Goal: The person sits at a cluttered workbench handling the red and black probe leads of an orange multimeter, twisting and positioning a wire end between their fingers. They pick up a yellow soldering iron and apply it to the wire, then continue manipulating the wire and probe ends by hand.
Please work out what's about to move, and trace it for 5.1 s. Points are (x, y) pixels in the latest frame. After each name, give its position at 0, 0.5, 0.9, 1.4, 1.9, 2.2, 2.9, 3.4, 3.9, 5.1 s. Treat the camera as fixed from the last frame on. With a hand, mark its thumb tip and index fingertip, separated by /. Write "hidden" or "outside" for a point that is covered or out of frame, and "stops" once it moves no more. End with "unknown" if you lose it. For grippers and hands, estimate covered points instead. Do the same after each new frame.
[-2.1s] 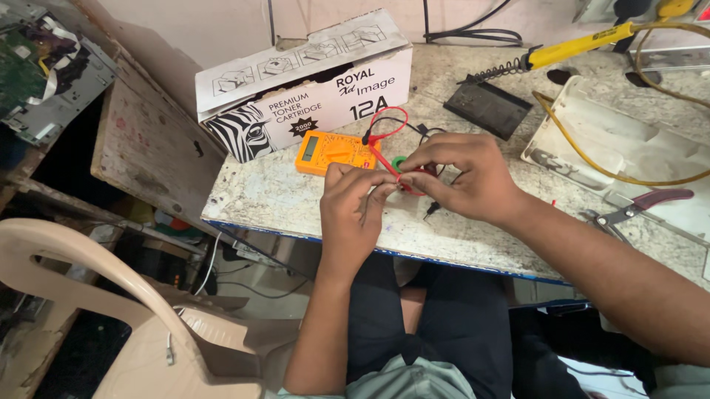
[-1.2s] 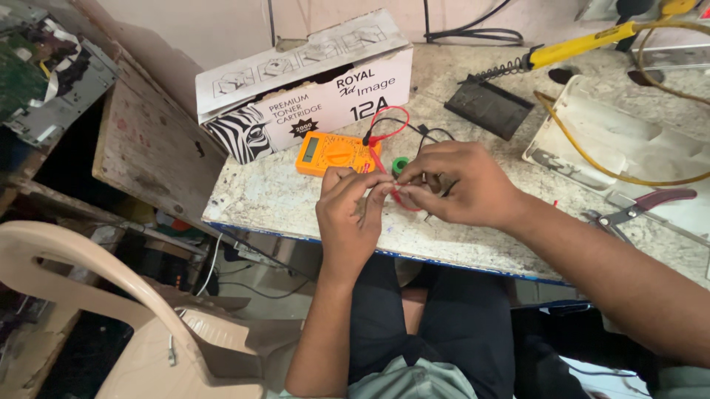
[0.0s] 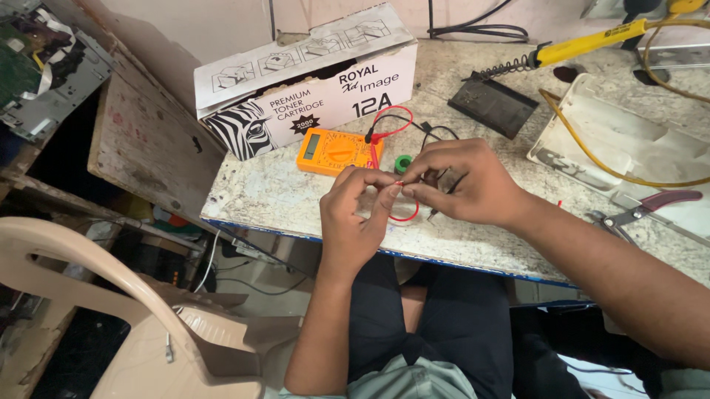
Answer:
left hand: (394, 185)/(390, 182) (398, 189)/(392, 186) (399, 193)/(392, 190) (397, 191)/(389, 186) (389, 194)/(385, 193) (390, 189)/(389, 177) (389, 186)/(385, 173) (387, 180)/(381, 165) (402, 192)/(381, 159) (386, 181)/(382, 169)
right hand: (411, 192)/(409, 182) (409, 201)/(426, 186) (409, 198)/(406, 174) (404, 205)/(399, 181) (407, 199)/(405, 188) (407, 199)/(402, 186) (411, 191)/(404, 180) (412, 187)/(408, 179) (416, 185)/(409, 172) (419, 182)/(413, 174)

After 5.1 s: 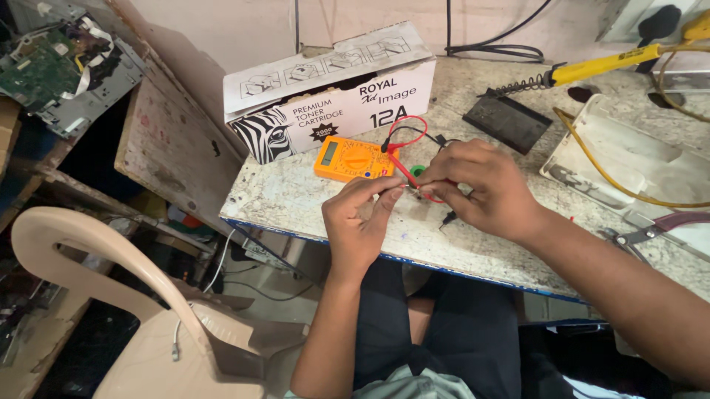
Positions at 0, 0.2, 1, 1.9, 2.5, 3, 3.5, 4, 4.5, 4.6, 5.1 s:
left hand: (399, 190)/(396, 179) (404, 196)/(402, 183) (404, 200)/(404, 184) (407, 199)/(399, 182) (404, 200)/(399, 192) (410, 201)/(402, 185) (408, 197)/(397, 187) stops
right hand: (432, 193)/(426, 184) (429, 193)/(423, 183) (427, 194)/(421, 184) (418, 199)/(417, 188) (418, 200)/(414, 192) (420, 199)/(418, 191) (420, 197)/(418, 189) (421, 197)/(418, 189) (417, 203)/(417, 195) stops

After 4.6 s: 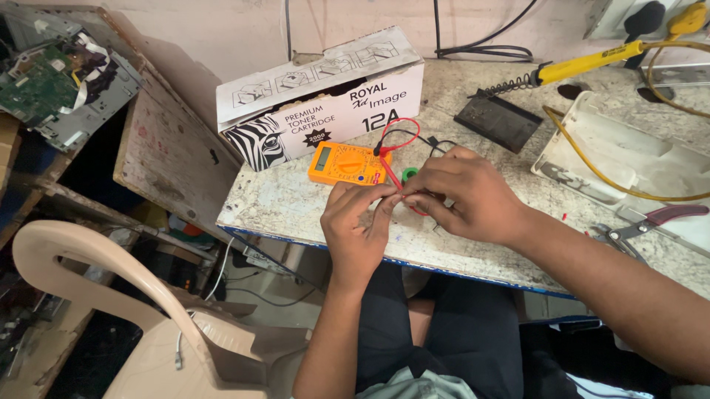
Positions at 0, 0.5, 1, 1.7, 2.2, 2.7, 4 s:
left hand: (397, 197)/(393, 187) (398, 198)/(393, 189) (396, 198)/(394, 189) (383, 187)/(377, 184) (401, 195)/(394, 186) (397, 198)/(395, 194) (404, 198)/(393, 186)
right hand: (412, 205)/(411, 196) (416, 208)/(414, 198) (419, 208)/(414, 199) (427, 198)/(419, 190) (427, 195)/(418, 186) (427, 200)/(416, 193) (425, 190)/(417, 182)

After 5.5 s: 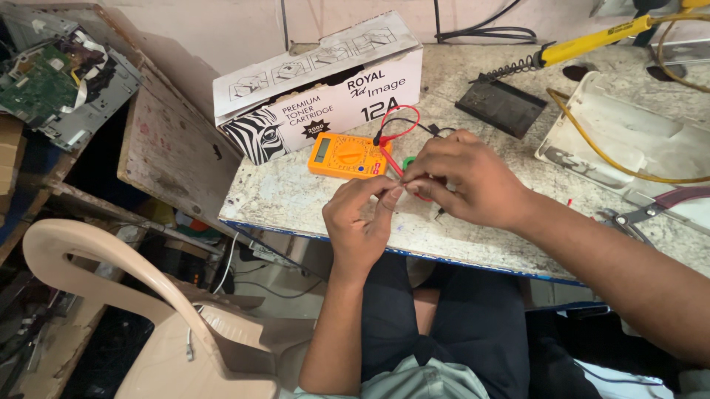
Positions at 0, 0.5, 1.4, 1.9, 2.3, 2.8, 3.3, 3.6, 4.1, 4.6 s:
left hand: (400, 187)/(392, 184) (398, 189)/(392, 185) (400, 185)/(395, 180) (400, 188)/(397, 184) (399, 191)/(395, 185) (385, 186)/(388, 181) (387, 184)/(389, 179) (386, 185)/(390, 177) (386, 183)/(389, 169) (392, 183)/(389, 167)

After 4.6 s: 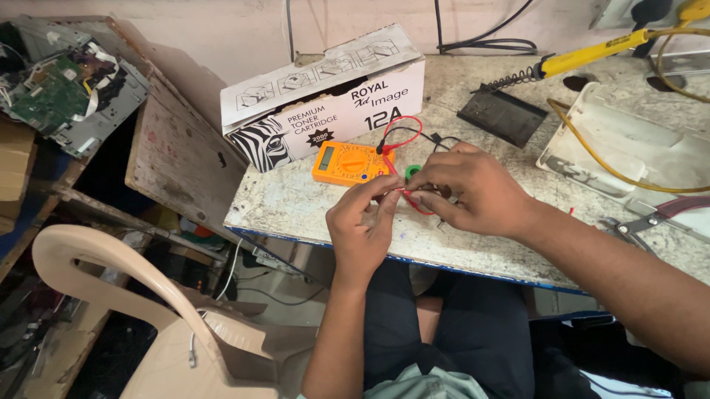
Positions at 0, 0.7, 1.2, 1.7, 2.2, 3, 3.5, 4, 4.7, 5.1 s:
left hand: (395, 191)/(392, 176) (392, 193)/(387, 178) (392, 191)/(385, 178) (394, 192)/(387, 176) (398, 198)/(382, 174) (398, 197)/(377, 180) (397, 196)/(382, 183) (399, 197)/(388, 185) (402, 195)/(396, 186) (405, 194)/(398, 190)

